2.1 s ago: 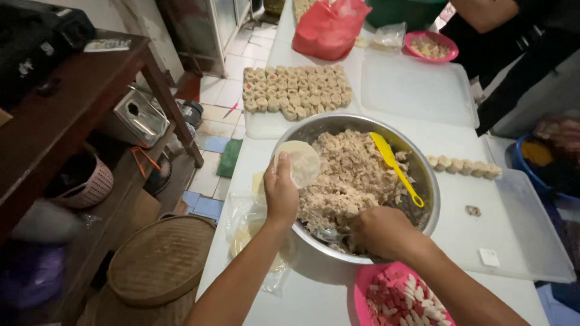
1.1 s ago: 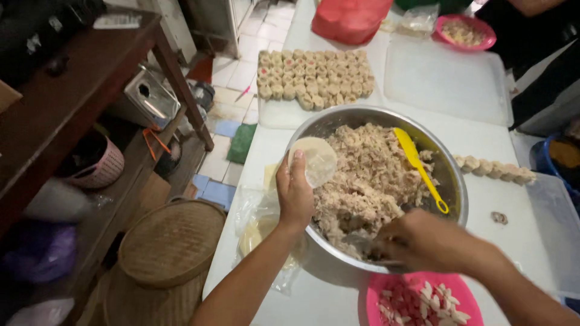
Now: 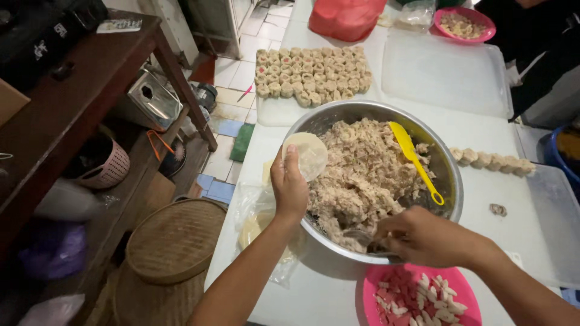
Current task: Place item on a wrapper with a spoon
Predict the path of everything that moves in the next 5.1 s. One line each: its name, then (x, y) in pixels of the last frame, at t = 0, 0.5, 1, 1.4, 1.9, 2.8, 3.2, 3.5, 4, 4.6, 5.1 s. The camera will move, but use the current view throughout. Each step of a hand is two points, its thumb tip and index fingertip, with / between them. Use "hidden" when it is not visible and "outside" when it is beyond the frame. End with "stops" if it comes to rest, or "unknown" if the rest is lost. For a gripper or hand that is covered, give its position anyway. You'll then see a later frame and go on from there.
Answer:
metal spoon: (364, 238) (398, 216) (373, 197) (395, 205) (383, 196) (376, 191) (409, 179) (401, 191) (389, 210) (393, 211) (418, 200)
round dumpling wrapper: (306, 156) (313, 157) (355, 189) (348, 202) (349, 201) (353, 211) (348, 212) (353, 208) (352, 202) stops
left hand: (290, 149)/(297, 138) (301, 148)/(306, 137) (351, 166)/(362, 177) (358, 179)/(347, 182) (327, 172)/(366, 177) (355, 222)/(360, 200) (365, 218)/(360, 206) (370, 225)/(357, 186) (351, 209)/(359, 196) (364, 209)/(361, 191) (355, 217)/(359, 184)
right hand: (385, 243)/(382, 251) (416, 224)/(405, 237) (398, 203)/(400, 202) (417, 213)/(418, 208) (395, 218)/(388, 209) (379, 211)/(396, 232) (405, 215)/(404, 226) (413, 220)/(423, 212) (405, 225)/(411, 240) (422, 221)/(416, 231) (432, 214)/(439, 224)

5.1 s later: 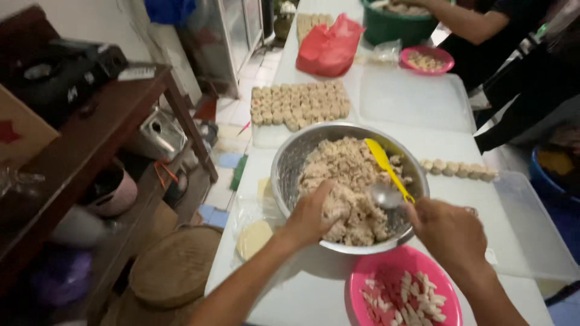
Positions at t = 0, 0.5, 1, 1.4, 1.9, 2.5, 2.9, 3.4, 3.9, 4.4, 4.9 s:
metal spoon: (390, 198) (370, 213) (371, 217) (353, 221) (356, 220) (370, 209) (357, 210) (371, 200) (368, 202) (365, 200) (366, 204)
round dumpling wrapper: (336, 204) (336, 211) (335, 215) (335, 220) (335, 221) (330, 212) (332, 214) (327, 208) (327, 207) (325, 208) (322, 212)
left hand: (339, 218)/(339, 189) (343, 217)/(335, 211) (335, 222)/(340, 207) (343, 220)/(345, 214) (340, 228)/(347, 212) (337, 225)/(330, 205) (336, 219)/(336, 209) (323, 220)/(330, 201) (339, 215)/(328, 203) (339, 216)/(331, 200) (343, 223)/(333, 208)
right hand: (401, 208)/(410, 218) (384, 225)/(393, 235) (392, 226)/(397, 234) (378, 231)/(394, 242) (379, 231)/(391, 239) (387, 220)/(397, 227) (375, 224)/(390, 230) (387, 213)/(400, 221) (384, 215)/(394, 220) (381, 216)/(390, 219) (380, 211)/(386, 218)

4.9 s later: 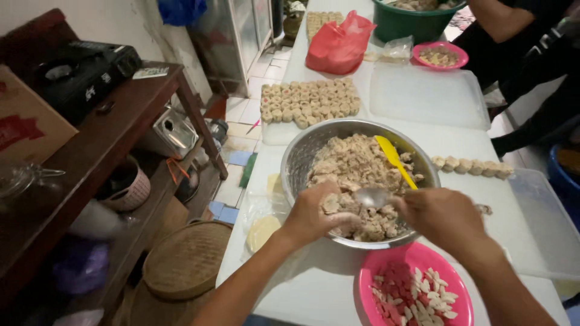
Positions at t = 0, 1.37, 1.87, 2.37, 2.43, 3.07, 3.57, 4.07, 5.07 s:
metal spoon: (377, 197) (364, 229) stops
round dumpling wrapper: (333, 204) (522, 174) (516, 177) stops
stack of wrappers on clear plastic: (264, 234) (264, 234) (264, 234) (264, 234) (264, 234) (264, 234) (264, 234) (264, 234) (288, 239)
left hand: (354, 215)/(344, 200) (299, 210)/(285, 183) unknown
right hand: (391, 204)/(398, 211) (526, 177)/(532, 164) (518, 180)/(524, 162) (523, 184)/(528, 157) (526, 180)/(529, 157) (492, 215)/(512, 187) (516, 221)/(534, 204) (510, 220)/(524, 203) (498, 222)/(512, 204)

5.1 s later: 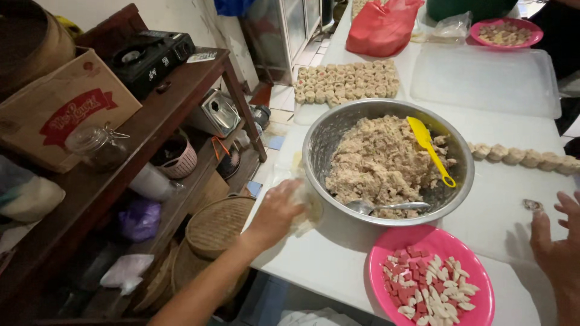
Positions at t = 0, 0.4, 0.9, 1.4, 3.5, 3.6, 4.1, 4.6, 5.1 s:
round dumpling wrapper: hidden hidden hidden hidden (290, 200) (293, 202) (309, 218) (295, 206) (297, 176)
stack of wrappers on clear plastic: (305, 208) (304, 209) (302, 204) (304, 196) (292, 210) (292, 210) (310, 233) (315, 229) (315, 229)
pale yellow wrapper bunch: hidden hidden hidden hidden hidden hidden (317, 229) (332, 229) (339, 235)
left hand: (287, 205)/(300, 197) (300, 211)/(297, 195) (302, 216)/(296, 201) (302, 211)/(297, 184) (288, 200)/(285, 205) (293, 202)/(290, 204) (309, 221)/(309, 221) (288, 201)/(291, 200) (302, 159)/(301, 162)
right hand: (540, 213)/(560, 194) (541, 214)/(558, 196) (537, 214)/(555, 196) (537, 216)/(555, 197) (411, 241)/(422, 213) (324, 257)/(315, 229) (324, 248)/(316, 220) (353, 238)/(348, 228) (407, 201)/(426, 209)

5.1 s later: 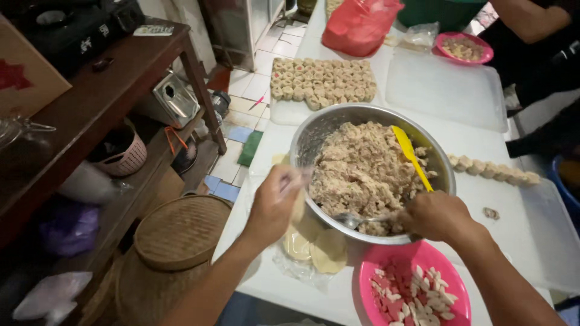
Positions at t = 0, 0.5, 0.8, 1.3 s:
metal spoon: (362, 220) (358, 220) (362, 211) (350, 220)
round dumpling wrapper: (297, 197) (332, 152) (336, 151) (326, 142)
left hand: (305, 178)/(301, 181) (315, 138)/(316, 140) (338, 145)/(331, 138) (320, 148)/(313, 135)
right hand: (397, 218)/(413, 224) (396, 223)/(407, 225) (363, 216)/(354, 212) (368, 220)/(383, 232)

